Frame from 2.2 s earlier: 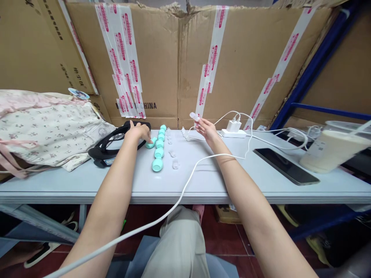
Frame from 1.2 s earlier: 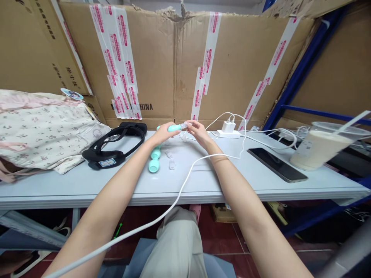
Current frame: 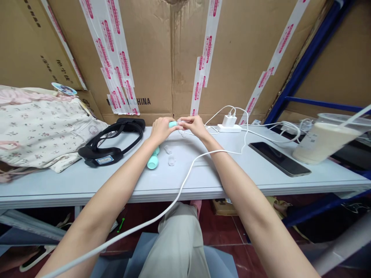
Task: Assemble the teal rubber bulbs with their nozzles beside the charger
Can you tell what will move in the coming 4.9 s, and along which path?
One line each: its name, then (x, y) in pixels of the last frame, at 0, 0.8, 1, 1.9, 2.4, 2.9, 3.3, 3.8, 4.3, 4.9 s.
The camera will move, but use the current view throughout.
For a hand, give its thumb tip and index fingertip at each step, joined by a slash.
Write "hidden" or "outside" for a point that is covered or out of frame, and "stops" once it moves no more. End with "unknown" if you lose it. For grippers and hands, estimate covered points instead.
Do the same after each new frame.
teal rubber bulb: (172, 124) (179, 116) (182, 117) (204, 119) (224, 131) (223, 132) stops
clear nozzle with white tip: (180, 124) (180, 103) (184, 103) (209, 110) (231, 123) (229, 123) stops
clear plastic nozzle: (168, 151) (168, 151) (168, 151) (168, 151) (168, 151) (168, 151) (168, 151) (168, 150) (176, 129) (163, 113)
left hand: (183, 126)/(176, 124) (176, 113)/(178, 108) (172, 109)/(175, 105) (160, 116)/(163, 118) (160, 118)/(161, 119) (160, 119)/(161, 119) (160, 119)/(161, 119) (161, 119)/(162, 120) (169, 126)/(172, 120) (163, 116)/(164, 111)
right hand: (177, 123)/(177, 123) (174, 122)/(173, 115) (178, 120)/(179, 116) (199, 119)/(203, 118) (220, 134)/(227, 134) (226, 118)/(242, 111) (186, 127)/(184, 123) (165, 149)/(165, 148) (172, 129)/(174, 125) (174, 132)/(174, 129)

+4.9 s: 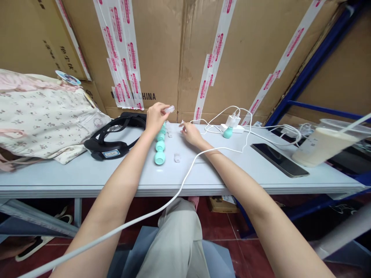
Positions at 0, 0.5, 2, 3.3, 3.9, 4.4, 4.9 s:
clear plastic nozzle: (170, 110) (171, 112) (183, 116) (180, 120) (180, 119) (173, 114) (169, 119)
left hand: (170, 112)/(172, 107) (173, 114)/(171, 111) (183, 115)/(186, 116) (182, 120)/(182, 118) (184, 118)/(177, 118) (178, 112)/(176, 117) (174, 114)/(173, 121)
right hand: (180, 129)/(179, 126) (176, 135)/(176, 135) (182, 117)/(181, 115) (180, 120)/(178, 117) (180, 119)/(179, 118) (202, 116)/(200, 112) (201, 136)/(200, 131)

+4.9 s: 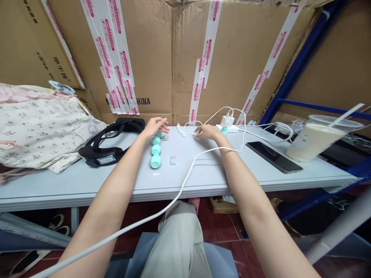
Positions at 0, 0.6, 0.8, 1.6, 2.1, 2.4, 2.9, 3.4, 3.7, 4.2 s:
clear plastic nozzle: (164, 122) (165, 122) (165, 121) (165, 123) (170, 119) (164, 114) (166, 115) (170, 120) (175, 125) (175, 121)
left hand: (169, 117)/(168, 124) (169, 118)/(168, 125) (169, 118)/(168, 125) (169, 122)/(167, 124) (177, 121)/(175, 118) (168, 115)/(168, 113) (169, 117)/(169, 115) (176, 123)/(174, 120) (179, 128)/(177, 120) (179, 122)/(174, 122)
right hand: (197, 138)/(195, 133) (192, 132)/(194, 128) (186, 132)/(185, 130) (185, 133)/(186, 133) (174, 120)/(174, 122) (176, 124)/(177, 124) (176, 127)/(176, 125) (175, 119)/(177, 120) (181, 115)/(180, 115) (175, 120)/(176, 120)

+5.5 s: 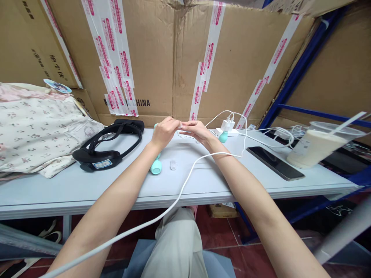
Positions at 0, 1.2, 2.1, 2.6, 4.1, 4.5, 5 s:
left hand: (180, 125)/(179, 128) (181, 123)/(182, 118) (183, 123)/(183, 122) (177, 123)/(177, 120) (181, 126)/(177, 125) stops
right hand: (182, 127)/(181, 124) (184, 126)/(182, 123) (183, 125)/(182, 122) (192, 126)/(193, 123) (185, 137)/(184, 132) (184, 126)/(182, 127) (181, 127)/(179, 126)

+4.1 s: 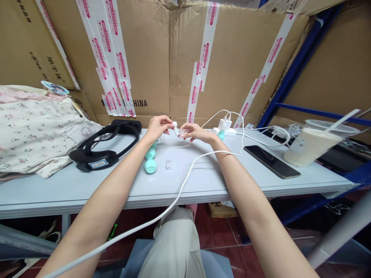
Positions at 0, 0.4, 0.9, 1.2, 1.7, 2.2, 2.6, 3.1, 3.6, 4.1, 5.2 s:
teal rubber bulb: (150, 166) (150, 166) (150, 166) (150, 166) (150, 166) (150, 166) (150, 166) (150, 166) (162, 130) (174, 123) (176, 126)
clear plastic nozzle: (175, 125) (175, 125) (174, 125) (175, 125) (178, 125) (175, 128) (175, 129) (179, 124) (183, 120) (183, 120) (184, 124)
left hand: (176, 125)/(173, 125) (174, 125)/(173, 125) (170, 125)/(174, 127) (170, 125)/(174, 129) (172, 127)/(175, 131) (175, 128)/(176, 127) (171, 127)/(168, 113) (160, 155)/(144, 151) (158, 140)/(162, 137) (180, 126)/(178, 123) (184, 126)/(181, 128)
right hand: (180, 136)/(180, 132) (179, 125)/(178, 126) (176, 127)/(174, 125) (177, 126)/(175, 126) (178, 128)/(176, 128) (176, 129)/(175, 131) (177, 131)/(176, 136) unknown

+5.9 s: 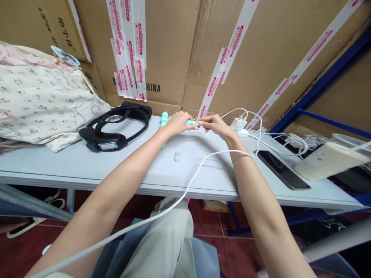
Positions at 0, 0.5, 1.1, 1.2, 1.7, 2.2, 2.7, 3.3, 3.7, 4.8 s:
teal rubber bulb: (191, 123) (191, 115) (194, 121) (191, 124) (190, 124) (211, 120) (241, 142) stops
clear plastic nozzle: (199, 124) (199, 100) (196, 106) (192, 110) (188, 109) (218, 106) (251, 133) stops
clear plastic nozzle: (177, 157) (177, 157) (177, 157) (177, 157) (177, 157) (177, 157) (177, 157) (177, 157) (177, 157) (172, 104)
left hand: (198, 127)/(192, 124) (194, 103)/(196, 112) (182, 100)/(186, 106) (180, 100)/(185, 107) (181, 99)/(186, 109) (184, 101)/(187, 112) (185, 108)/(184, 118) (184, 109)/(185, 117) (182, 108)/(184, 117) (174, 105)/(176, 105)
right hand: (197, 123)/(196, 124) (199, 111)/(198, 106) (189, 121)/(192, 120) (188, 125)/(190, 122) (189, 125)/(188, 124) (211, 122)/(211, 118) (239, 144)/(244, 139) (233, 144)/(251, 132) (184, 168)/(180, 147) (184, 120)/(183, 119)

